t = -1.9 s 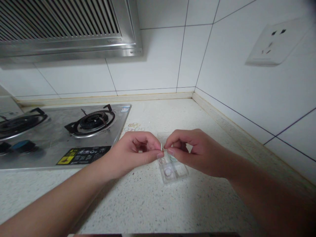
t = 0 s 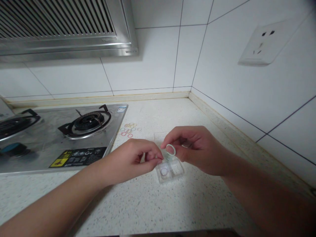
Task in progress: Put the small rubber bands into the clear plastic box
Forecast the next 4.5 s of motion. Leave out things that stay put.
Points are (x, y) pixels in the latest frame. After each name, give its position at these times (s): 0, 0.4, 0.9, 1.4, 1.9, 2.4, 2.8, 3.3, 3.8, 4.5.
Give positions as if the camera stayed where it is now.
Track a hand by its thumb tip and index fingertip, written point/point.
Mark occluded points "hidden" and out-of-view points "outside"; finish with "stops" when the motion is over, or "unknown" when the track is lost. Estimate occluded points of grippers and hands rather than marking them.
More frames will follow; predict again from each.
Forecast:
pale green rubber band: (170, 150) (162, 150) (167, 142) (170, 155) hidden hidden hidden hidden hidden hidden
left hand: (160, 162)/(160, 164) (159, 160)/(155, 165) (152, 149)/(152, 153) (147, 143)/(145, 146) (145, 142)/(143, 146) (129, 126)/(128, 127) (126, 127)/(125, 127) (120, 127)/(120, 126) (121, 128)/(123, 129) (133, 127)/(132, 130)
right hand: (165, 151)/(163, 151) (166, 151)/(167, 151) (172, 143)/(170, 144) (179, 155)/(178, 157) (175, 151)/(177, 156) (175, 149)/(176, 152) (176, 148)/(176, 153) (174, 149)/(176, 153) (174, 150)/(179, 154) (175, 148)/(177, 152)

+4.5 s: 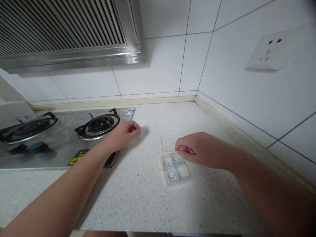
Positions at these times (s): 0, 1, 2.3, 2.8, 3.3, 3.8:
whitish rubber band: (140, 132) (161, 144) (171, 146) stops
left hand: (141, 130)/(140, 132) (162, 145)/(162, 144) (169, 149)/(169, 151) (167, 146)/(167, 154) (168, 146)/(168, 158) (169, 149)/(168, 154)
right hand: (182, 151)/(184, 155) (182, 146)/(177, 147) (176, 150)/(176, 151) (176, 149)/(177, 150) (175, 153)/(173, 153) (177, 151)/(176, 151)

